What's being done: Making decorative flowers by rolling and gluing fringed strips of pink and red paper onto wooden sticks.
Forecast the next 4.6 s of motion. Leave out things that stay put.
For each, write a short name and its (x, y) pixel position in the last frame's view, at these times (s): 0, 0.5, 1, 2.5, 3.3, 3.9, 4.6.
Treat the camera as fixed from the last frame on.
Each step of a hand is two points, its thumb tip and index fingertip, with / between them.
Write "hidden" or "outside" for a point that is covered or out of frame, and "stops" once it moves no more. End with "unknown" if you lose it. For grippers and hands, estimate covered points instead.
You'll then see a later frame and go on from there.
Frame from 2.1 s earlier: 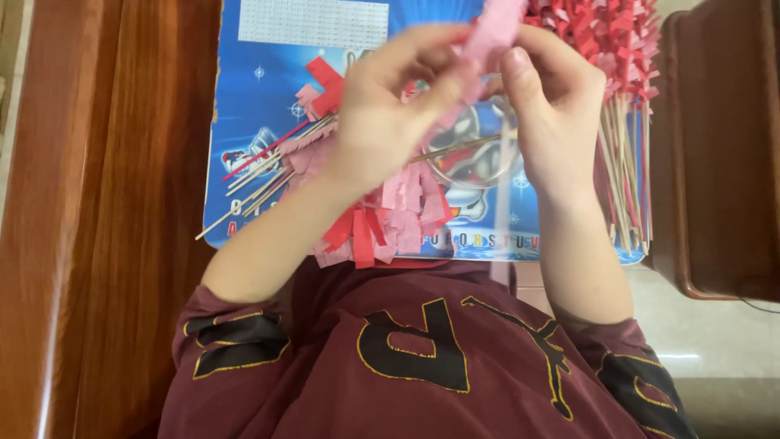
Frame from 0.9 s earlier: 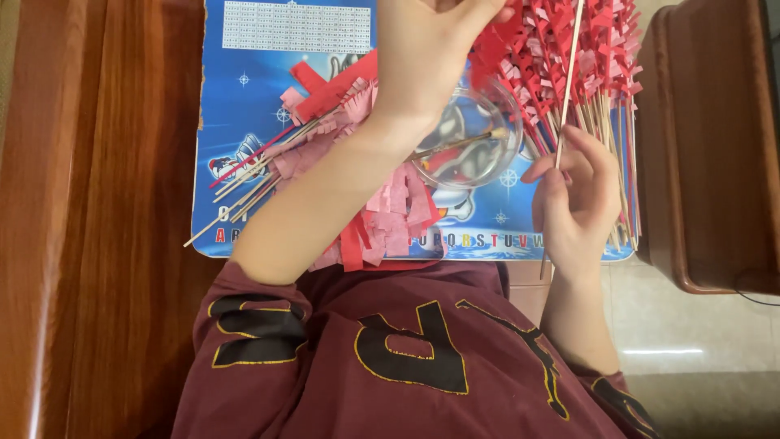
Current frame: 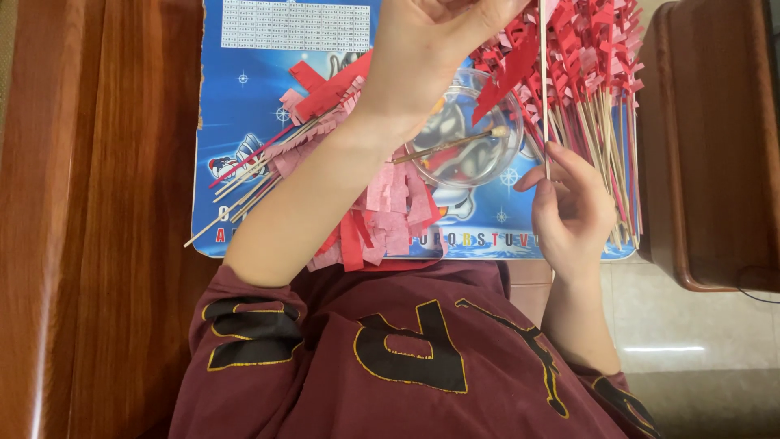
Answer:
thin wooden stick with a red side: (544, 98) (539, 104) (531, 111) (523, 149) (516, 150) (520, 151) (515, 137)
pink and red fringed paper strips: (514, 61) (524, 55) (546, 57) (540, 98) (539, 93) (563, 95) (527, 73)
left hand: outside/(499, 28) outside/(521, 12) (516, 4)/(515, 23) (516, 17)/(537, 22) (510, 21)/(531, 26) (524, 56)/(542, 24) (503, 47)/(517, 22)
right hand: (542, 181)/(555, 145) (538, 184)/(550, 150) (527, 182)/(539, 150) (520, 190)/(528, 159) (521, 183)/(516, 151) (526, 180)/(518, 147) (513, 182)/(521, 146)

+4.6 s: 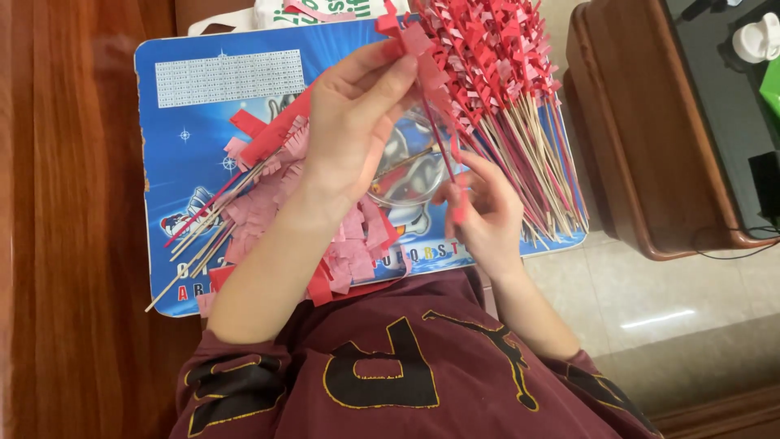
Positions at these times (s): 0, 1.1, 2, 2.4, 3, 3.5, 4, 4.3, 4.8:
thin wooden stick with a red side: (441, 149) (437, 168) (426, 168) (428, 171) (426, 175) (423, 170) (415, 166) (414, 163) (424, 161)
pink and red fringed paper strips: (433, 91) (426, 107) (411, 106) (411, 112) (416, 125) (411, 126) (403, 130) (402, 134) (410, 123)
left hand: (406, 73)/(413, 48) (403, 84)/(425, 83) (382, 86)/(398, 84) (387, 107)/(409, 99) (403, 135)/(417, 121) (402, 143)/(412, 124) (404, 150)/(412, 149) (394, 139)/(403, 129) (394, 139)/(414, 139)
right hand: (453, 189)/(454, 155) (452, 193)/(437, 176) (439, 195)/(426, 183) (447, 201)/(424, 199) (445, 197)/(424, 205) (443, 198)/(422, 206) (438, 209)/(417, 207) (427, 207)/(427, 190) (436, 203)/(428, 191)

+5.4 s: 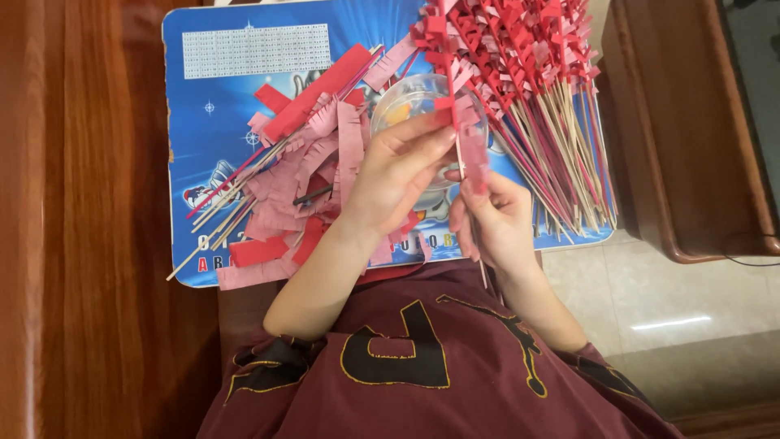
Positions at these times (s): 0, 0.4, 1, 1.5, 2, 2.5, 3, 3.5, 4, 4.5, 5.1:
thin wooden stick with a red side: (459, 152) (465, 156) (457, 154) (456, 153) (419, 138) (412, 136) (437, 143) (437, 138) (434, 133) (457, 128) (461, 139)
pink and red fringed paper strips: (456, 107) (455, 116) (445, 100) (435, 100) (391, 78) (383, 79) (410, 86) (404, 84) (398, 78) (435, 74) (438, 79)
left hand: (440, 135)/(457, 113) (444, 142)/(462, 124) (447, 131)/(457, 117) (438, 130)/(454, 120) (393, 107)/(400, 91) (389, 103)/(393, 93) (411, 112)/(418, 98) (408, 109)/(414, 95) (403, 105)/(417, 92) (446, 133)/(457, 110) (444, 135)/(458, 116)
right hand: (471, 185)/(450, 175) (480, 183)/(451, 180) (467, 182)/(449, 171) (479, 162)/(455, 158) (465, 130)/(455, 104) (499, 97)/(468, 81) (482, 137)/(451, 120) (477, 145)/(454, 126) (444, 158)/(444, 144) (463, 149)/(460, 131) (470, 157)/(463, 137)

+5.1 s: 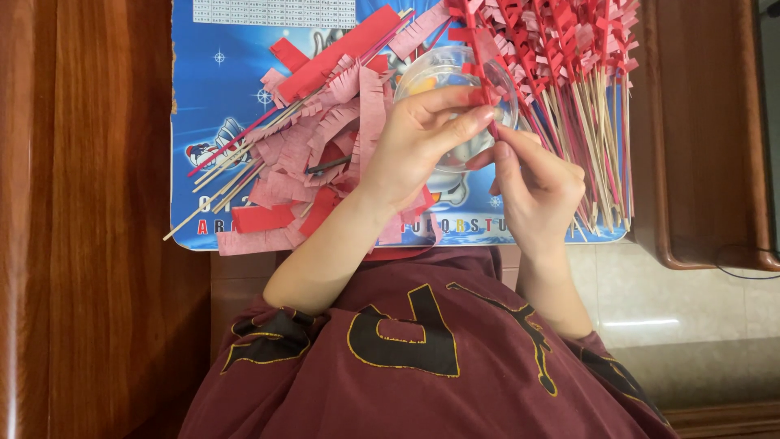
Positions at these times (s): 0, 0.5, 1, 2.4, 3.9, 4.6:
thin wooden stick with a red side: (494, 126) (491, 124) (495, 126) (642, 99) (613, 96) (592, 92)
pink and red fringed paper strips: (479, 59) (476, 58) (482, 59) (648, 41) (607, 26) (592, 26)
left hand: (477, 119)/(493, 101) (477, 116)/(492, 103) (477, 113)/(494, 99) (418, 74)/(442, 52) (263, 119)/(255, 109) (223, 102)/(219, 94)
right hand: (500, 146)/(497, 124) (499, 150)/(494, 129) (506, 151)/(494, 133) (639, 124)/(643, 111) (611, 125)/(607, 111) (595, 140)/(592, 122)

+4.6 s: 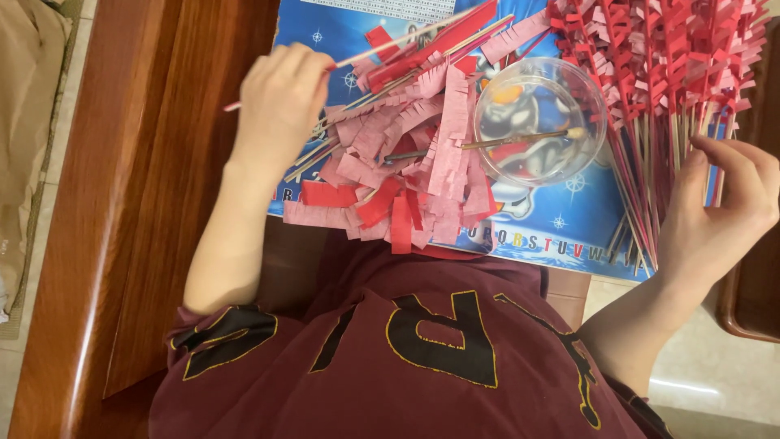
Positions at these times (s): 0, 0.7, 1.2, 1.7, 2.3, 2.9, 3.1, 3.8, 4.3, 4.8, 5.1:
thin wooden stick with a red side: (353, 59) (699, 211) (700, 180) (702, 173) (707, 177) (706, 182) (706, 183) (743, 189) (625, 171) (640, 148) (682, 143)
pink and red fringed paper strips: hidden hidden hidden hidden hidden (451, 16) (433, 16) (475, 12) (570, 119) (571, 129) (583, 132)
long red paper strip: (433, 46) (433, 46) (433, 46) (433, 46) (462, 20) outside outside outside (416, 25) stops
left hand: (325, 77)/(325, 69) (500, 112)/(505, 75) (452, 29)/(437, 11) (440, 13)/outside (453, 25)/(445, 17) (445, 27)/(442, 1) (444, 31)/(448, 1) outside (548, 107)/(530, 55) (573, 162)/(571, 89) (543, 145)/(536, 159)
right hand: (696, 177)/(697, 157) (631, 170)/(608, 159) (642, 135)/(628, 134) (656, 130)/(639, 126) (674, 142)/(651, 139) (648, 132)/(632, 131) (648, 132)/(634, 130) (721, 159)/(688, 142) (563, 163)/(603, 102) (592, 120)/(611, 121) (619, 137)/(634, 137)

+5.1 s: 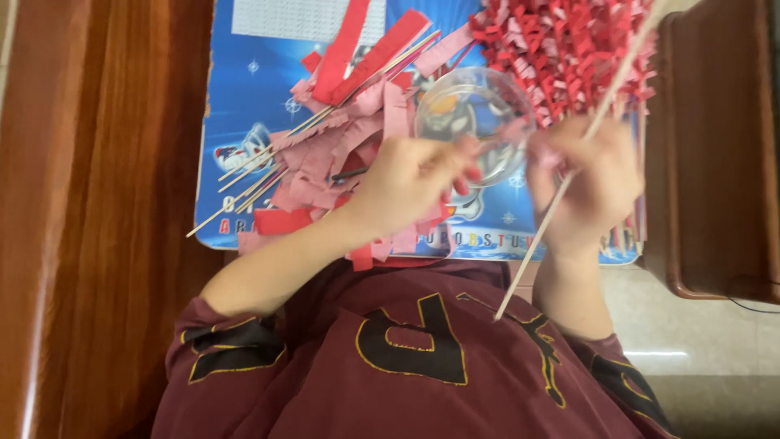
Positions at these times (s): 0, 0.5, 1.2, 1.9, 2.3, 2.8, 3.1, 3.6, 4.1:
thin wooden stick with a red side: (587, 137) (568, 137) (584, 130) (631, 135) (700, 145) (563, 129) (538, 127) (534, 128) (532, 134)
pink and red fringed paper strips: (506, 134) (476, 144) (459, 97) (448, 72) (486, 61) (539, 70) (539, 38) (545, 47) (550, 53)
left hand: (472, 150)/(472, 162) (476, 91)/(485, 76) (439, 55)/(453, 48) (424, 22)/(426, 20) (488, 23)/(497, 13) (513, 32)/(519, 5) (503, 13)/outside (499, 22)/outside (500, 30)/outside
right hand: (536, 136)/(547, 136) (506, 178)/(525, 170) (539, 128)/(550, 126) (613, 101)/(642, 56) (702, 143)/(696, 116) (553, 188)/(572, 150) (535, 194)/(548, 157) (534, 192)/(546, 157) (535, 196)/(545, 164)

